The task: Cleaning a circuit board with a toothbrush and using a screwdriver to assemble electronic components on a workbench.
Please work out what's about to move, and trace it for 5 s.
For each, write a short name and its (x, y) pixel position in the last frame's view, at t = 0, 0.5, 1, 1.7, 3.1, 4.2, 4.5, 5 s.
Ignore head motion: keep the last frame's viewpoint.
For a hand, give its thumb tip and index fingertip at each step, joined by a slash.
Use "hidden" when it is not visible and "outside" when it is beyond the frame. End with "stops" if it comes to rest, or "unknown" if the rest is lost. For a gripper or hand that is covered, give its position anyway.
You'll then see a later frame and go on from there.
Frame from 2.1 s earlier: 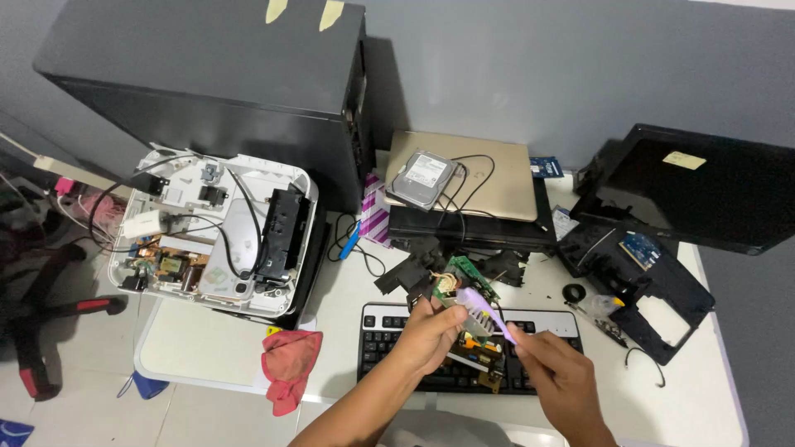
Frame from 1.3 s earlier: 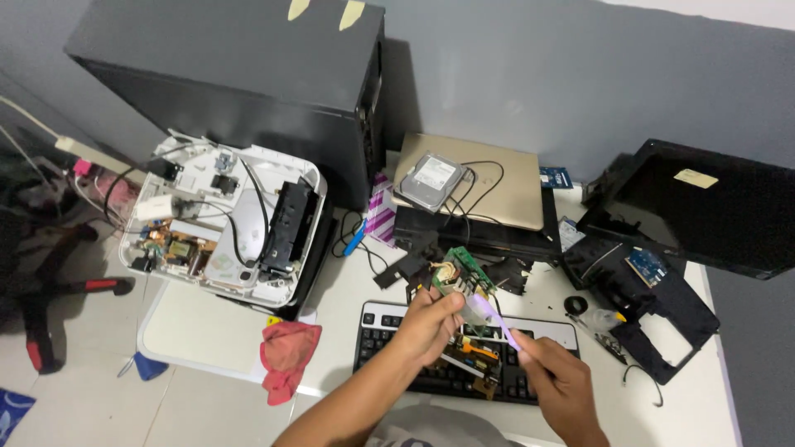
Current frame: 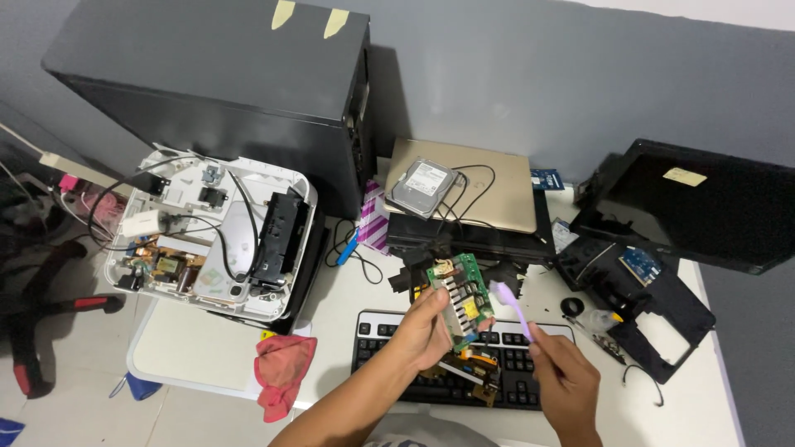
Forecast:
green circuit board: (461, 298) (457, 315) (458, 321) (467, 341) (458, 337) (453, 334) (447, 331) (445, 324)
purple toothbrush: (518, 312) (510, 297) (505, 368) (534, 354) (493, 338) (525, 334) (497, 360) (491, 350)
black plastic housing with wires: (415, 276) (433, 270) (425, 278) (454, 283) (460, 292) (449, 284) (453, 289) (449, 276)
left hand: (448, 292)/(471, 281) (443, 292)/(480, 301) (438, 288)/(490, 303) (453, 304)/(497, 323) (457, 306)/(469, 326) (449, 299)/(446, 300) (447, 296)/(448, 297) (442, 290)/(463, 309)
right hand: (532, 350)/(535, 323) (522, 335)/(529, 310) (527, 385)/(520, 362) (544, 371)/(546, 349) (512, 356)/(517, 346) (536, 352)/(540, 339) (513, 373)/(516, 360) (503, 364)/(506, 355)

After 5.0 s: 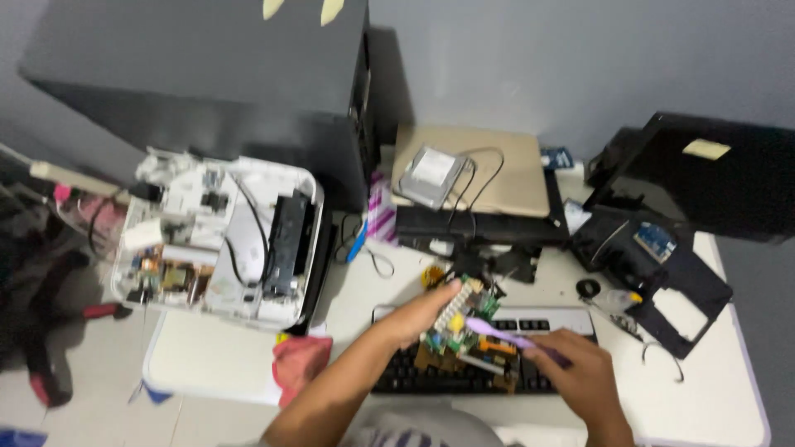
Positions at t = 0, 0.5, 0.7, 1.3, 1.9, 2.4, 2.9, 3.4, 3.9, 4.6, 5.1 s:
green circuit board: (463, 315) (465, 312) (465, 309) (472, 310) (474, 319) (464, 314) (480, 301) (497, 297) (499, 303) (493, 308) (471, 288)
purple toothbrush: (512, 339) (514, 319) (511, 328) (520, 344) (551, 320) (518, 338) (507, 283) (504, 249) (510, 254) (512, 291) (486, 295)
black plastic housing with wires: (465, 267) (465, 262) (464, 260) (475, 262) (479, 268) (448, 267) (452, 259) (451, 267) (453, 270) (456, 275) (423, 260)
left hand: (459, 282)/(480, 299) (459, 278)/(456, 279) (454, 276)/(454, 275) (467, 276)/(464, 276) (461, 274)/(493, 292) (447, 275)/(500, 294) (463, 275)/(496, 301) (466, 298)/(462, 275) (472, 298)/(479, 290) (474, 305)/(467, 295) (455, 290)/(448, 265)
right hand: (525, 352)/(527, 343) (523, 332)/(522, 318) (524, 342)/(522, 326) (535, 357)/(532, 343) (563, 335)/(557, 328) (534, 345)/(523, 337) (497, 325)/(504, 288) (518, 304)/(488, 290) (525, 307)/(482, 306) (514, 305)/(485, 308) (500, 334)/(492, 307)

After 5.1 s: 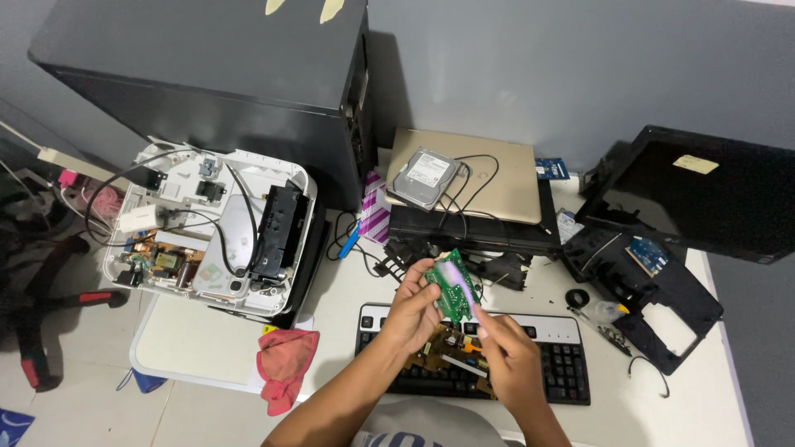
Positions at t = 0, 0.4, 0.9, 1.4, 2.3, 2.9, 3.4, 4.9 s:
green circuit board: (455, 288) (452, 291) (448, 292) (444, 298) (444, 294) (437, 283) (437, 287) (423, 274)
purple toothbrush: (470, 296) (489, 285) (462, 309) (481, 292) (455, 323) (457, 320) (487, 304) (492, 301)
black plastic housing with wires: (410, 258) (412, 262) (412, 265) (411, 267) (408, 266) (395, 263) (397, 265) (383, 261)
left hand: (439, 288)/(434, 264) (437, 290)/(436, 268) (432, 289)/(433, 276) (426, 292)/(442, 273) (427, 291)/(437, 275) (421, 283)/(418, 283) (420, 280)/(422, 278) (391, 260)/(433, 254)
right hand: (481, 335)/(474, 308) (504, 326)/(492, 300) (482, 339)/(470, 319) (493, 330)/(489, 306) (473, 350)/(463, 329) (478, 346)/(468, 324) (504, 336)/(500, 312) (510, 335)/(509, 309)

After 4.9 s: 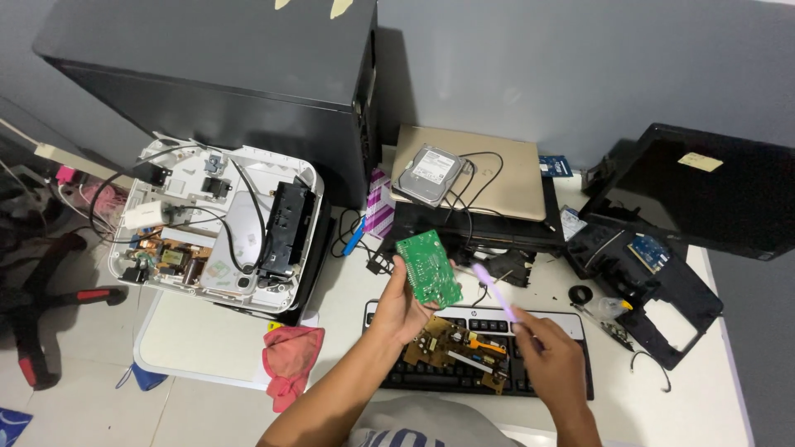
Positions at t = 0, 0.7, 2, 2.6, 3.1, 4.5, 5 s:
green circuit board: (430, 269) (447, 302) (453, 300) (436, 280) (441, 289) (455, 311) (455, 309)
purple toothbrush: (498, 297) (531, 278) (479, 342) (485, 295) (485, 316) (524, 282) (540, 283)
black plastic housing with wires: (389, 257) (443, 261) (438, 264) (408, 269) (406, 264) (448, 267) (448, 262)
left hand: (397, 256)/(439, 250) (429, 266)/(472, 281) (432, 273)/(467, 285) (409, 258)/(459, 259) (410, 267)/(456, 274) (444, 276)/(475, 291) (444, 275)/(474, 288)
right hand: (517, 330)/(515, 305) (545, 306)/(548, 284) (504, 354)/(490, 338) (466, 327)/(460, 305) (468, 334)/(464, 328) (545, 317)/(547, 298) (556, 317)/(562, 294)

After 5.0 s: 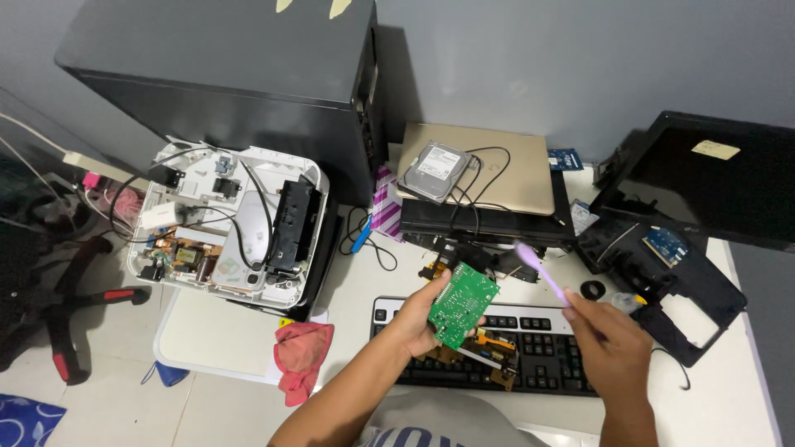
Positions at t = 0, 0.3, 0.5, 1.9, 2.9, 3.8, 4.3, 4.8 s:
green circuit board: (462, 305) (458, 296) (461, 304) (460, 295) (464, 309) (455, 288) (461, 305) (441, 299)
purple toothbrush: (548, 278) (477, 365) (516, 314) (490, 326) (511, 290) (509, 288) (510, 305) (508, 316)
left hand: (451, 271)/(482, 285) (442, 262)/(479, 278) (449, 269)/(482, 279) (445, 261)/(470, 274) (454, 275)/(482, 290) (425, 285)/(453, 262) (477, 324)/(469, 266) (421, 266)/(467, 270)
right hand: (566, 312)/(571, 289) (509, 373)/(493, 359) (545, 343)/(538, 325) (520, 348)/(509, 333) (535, 324)/(529, 313) (531, 325)/(531, 298) (541, 339)/(532, 316) (533, 342)/(525, 324)

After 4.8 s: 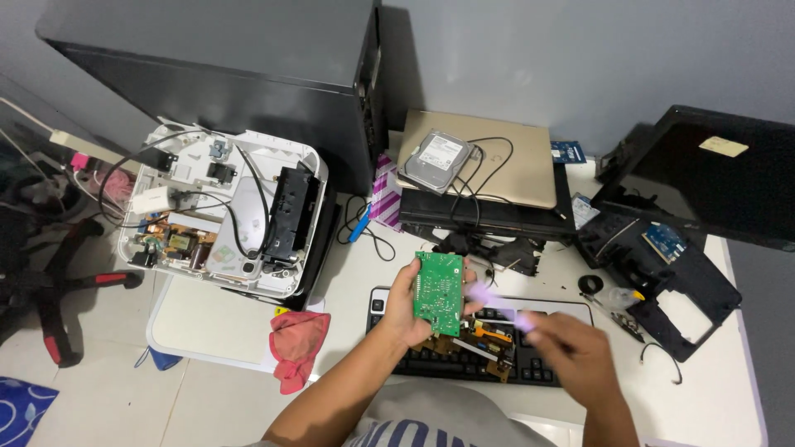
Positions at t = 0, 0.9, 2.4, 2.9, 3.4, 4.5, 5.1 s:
green circuit board: (440, 292) (442, 298) (507, 326) (539, 333) (523, 348) (512, 336) (489, 328)
purple toothbrush: (507, 309) (489, 315) (504, 271) (532, 271) (518, 288) (518, 288) hidden
black plastic housing with wires: (452, 246) (450, 247) (459, 302) (465, 317) (437, 315) (454, 312) (448, 301)
left hand: (420, 258)/(467, 262) (426, 258)/(474, 269) (468, 330)/(458, 260) (454, 314)/(475, 269) (431, 301)/(449, 249) (442, 313)/(453, 269) (445, 302)/(449, 252)
right hand: (532, 335)/(524, 318) (512, 335)/(498, 322) (531, 324)/(493, 316) (574, 331)/(525, 309) (564, 351)/(515, 317) (540, 344)/(501, 319) (500, 324)/(505, 309)

